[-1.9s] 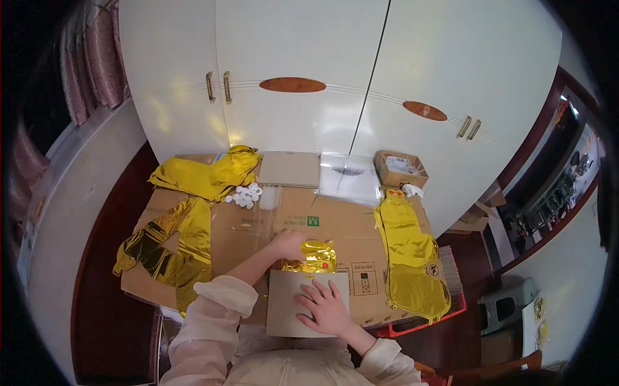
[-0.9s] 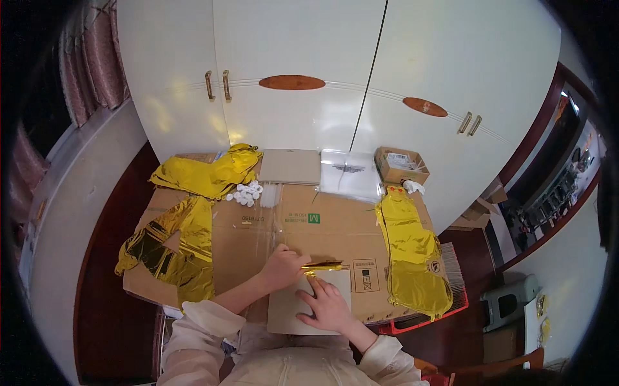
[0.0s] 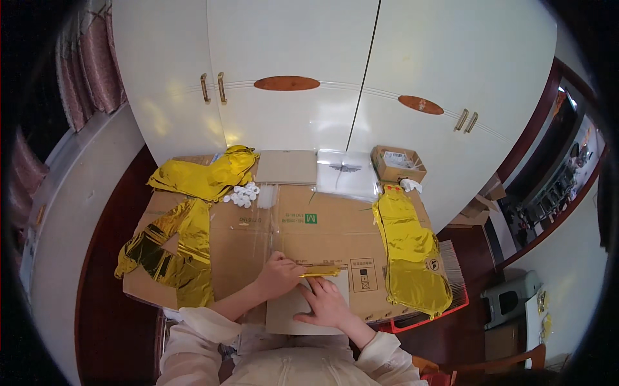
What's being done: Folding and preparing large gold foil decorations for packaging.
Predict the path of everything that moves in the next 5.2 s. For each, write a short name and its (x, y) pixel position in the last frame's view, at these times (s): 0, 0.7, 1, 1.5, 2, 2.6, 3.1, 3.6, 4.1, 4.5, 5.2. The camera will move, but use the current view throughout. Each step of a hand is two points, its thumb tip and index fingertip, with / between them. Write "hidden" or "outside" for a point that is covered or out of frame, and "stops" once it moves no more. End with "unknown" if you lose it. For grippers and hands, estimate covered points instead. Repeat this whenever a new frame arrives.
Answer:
folded gold foil balloon: (313, 271) (312, 281) (311, 280) (308, 274) (304, 261) (301, 261) (303, 280) (303, 281) (304, 282) (304, 282) (310, 283)
left hand: (301, 277)/(302, 272) (296, 292)/(298, 288) (296, 292)/(299, 288) (291, 281)/(299, 273) (319, 343)/(329, 309) (313, 339)/(331, 311) (314, 340)/(329, 315) (314, 338)/(325, 316) (324, 337)/(321, 317) (327, 336)/(314, 320) (319, 305)/(305, 275)
right hand: (297, 315)/(301, 286) (306, 313)/(307, 304) (305, 307)/(309, 291) (318, 279)/(316, 264) (318, 258)/(323, 256) (318, 261)/(320, 256) (317, 294)/(316, 288) (318, 298)/(316, 292) (317, 300)/(310, 286) stops

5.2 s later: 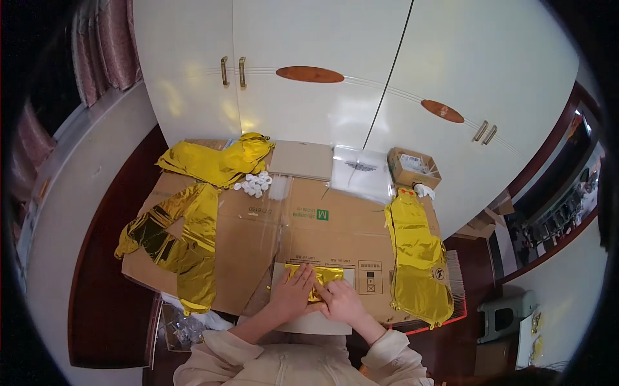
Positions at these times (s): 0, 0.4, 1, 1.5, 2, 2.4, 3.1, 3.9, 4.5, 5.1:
left hand: (322, 304)/(311, 272) (322, 304)/(312, 272) (315, 300)/(300, 270) (302, 286)/(298, 262) (318, 289)/(322, 266) (322, 296)/(329, 272) (319, 300)/(329, 285) (303, 302)/(297, 269) (313, 290)/(325, 269) (293, 311)/(319, 274)
right hand: (323, 302)/(318, 285) (322, 289)/(322, 271) (321, 291)/(328, 270) (317, 291)/(334, 266) (319, 296)/(335, 270) (313, 338)/(318, 308) (317, 324)/(327, 295) (321, 293)/(329, 272) (317, 296)/(327, 273) unknown

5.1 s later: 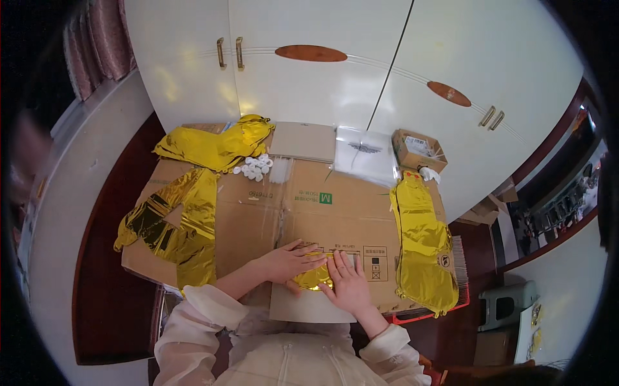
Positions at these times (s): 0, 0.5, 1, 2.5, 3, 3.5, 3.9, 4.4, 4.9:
folded gold foil balloon: (313, 275) (314, 277) (324, 273) (322, 295) (320, 289) (320, 276) (319, 271) stops
grey cardboard backing card: (311, 293) (311, 293) (315, 292) (404, 262) stops
left hand: (297, 298)/(323, 260) (329, 277)/(340, 253) (328, 279)/(342, 264) (332, 292)/(346, 272) (328, 282)/(343, 267) (327, 277)/(341, 262) (325, 280)/(340, 267) (324, 280)/(332, 267) (316, 282)/(317, 249)

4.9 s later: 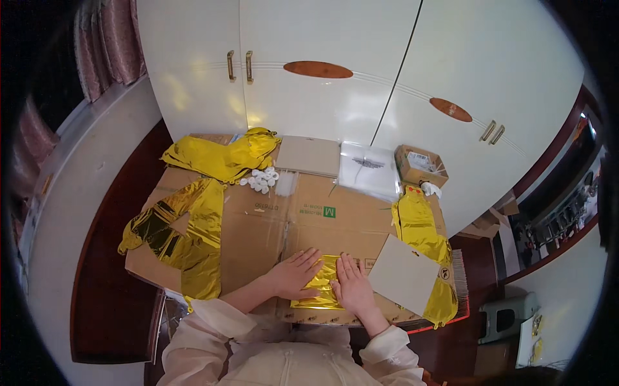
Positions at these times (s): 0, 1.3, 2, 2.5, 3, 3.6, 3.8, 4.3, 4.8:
folded gold foil balloon: (318, 283) (319, 283) (319, 280) (321, 281) (326, 282) (324, 280) (322, 285) (315, 321) (373, 308)
left hand: (318, 293)/(319, 261) (313, 289)/(323, 264) (314, 297)/(312, 268) (338, 297)/(325, 263) (335, 298)/(325, 262) (334, 301)/(332, 266) (331, 305)/(331, 269) (307, 342)/(321, 320) (360, 316)/(361, 305)
right hand: (332, 281)/(341, 259) (331, 283)/(334, 263) (330, 281)/(333, 262) (331, 282)/(338, 261) (340, 280)/(345, 260) (333, 313)/(344, 277) (333, 321)/(343, 278) (341, 333)/(333, 323) (394, 297)/(394, 290)

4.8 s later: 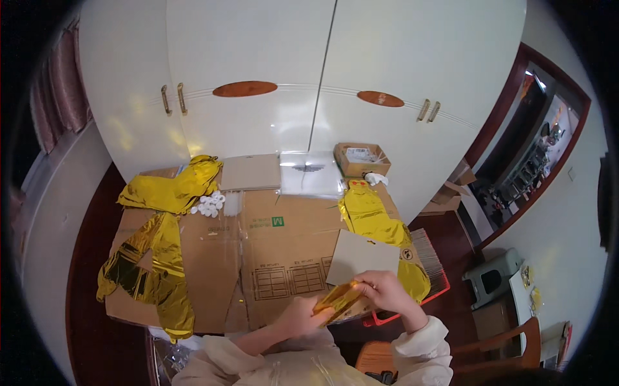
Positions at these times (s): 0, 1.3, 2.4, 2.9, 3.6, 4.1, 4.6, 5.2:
folded gold foil balloon: (338, 302) (283, 299) (284, 297) (282, 297) (282, 295) (281, 295) (260, 295) (245, 296)
grey cardboard backing card: (365, 261) (305, 296) (289, 298) (289, 298) (291, 297) (290, 297) (269, 294) (254, 294)
left hand: (329, 312)/(327, 302) (278, 302)/(279, 294) (279, 299)/(281, 295) (270, 294)/(268, 286) (263, 285)/(256, 282) (269, 293)/(271, 290) (240, 306)/(243, 301) (228, 312)/(229, 306)
right hand: (354, 287)/(353, 281) (333, 289)/(339, 282) (305, 290)/(303, 267) (293, 305)/(294, 277) (290, 308)/(293, 277) (289, 308)/(292, 277) (304, 215)/(300, 196) (312, 195)/(314, 193)

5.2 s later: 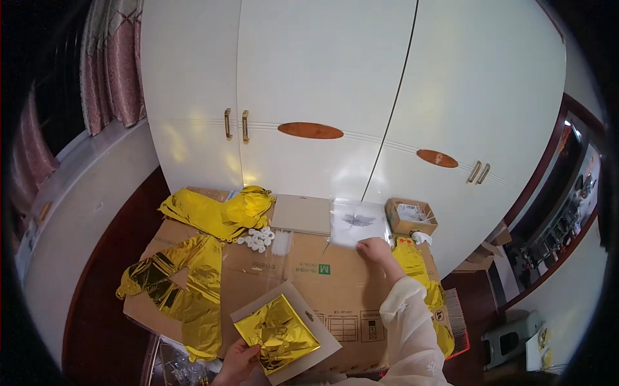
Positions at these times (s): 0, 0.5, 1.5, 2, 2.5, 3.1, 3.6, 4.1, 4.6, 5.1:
folded gold foil balloon: (277, 333) (268, 335) (281, 350) (290, 351) (285, 345) (289, 346) (289, 344) (288, 342) (289, 338) (296, 326)
grey cardboard backing card: (285, 332) (276, 334) (289, 350) (298, 351) (291, 345) (296, 344) (294, 343) (295, 342) (299, 336) (304, 327)
clear plastic packaging bag: (360, 223) (350, 235) (339, 285) (334, 293) (333, 291) (338, 292) (335, 294) (326, 295) (320, 300) (319, 303)
left hand: (256, 345)/(258, 339) (250, 346)/(251, 340) (261, 360)/(262, 355) (270, 359)/(272, 355) (265, 356)/(266, 351) (272, 357)/(273, 351) (276, 357)/(276, 352) (279, 357)/(278, 351) (281, 353)/(282, 347) (286, 346)/(286, 341)
right hand: (358, 246)/(360, 244) (347, 265)/(351, 263) (333, 318)/(335, 311) (328, 319)/(328, 316) (326, 326)/(325, 323) (321, 331)/(322, 327) (317, 327)/(321, 322) (310, 327)/(310, 324) (305, 329)/(307, 328) (299, 337)/(298, 333)

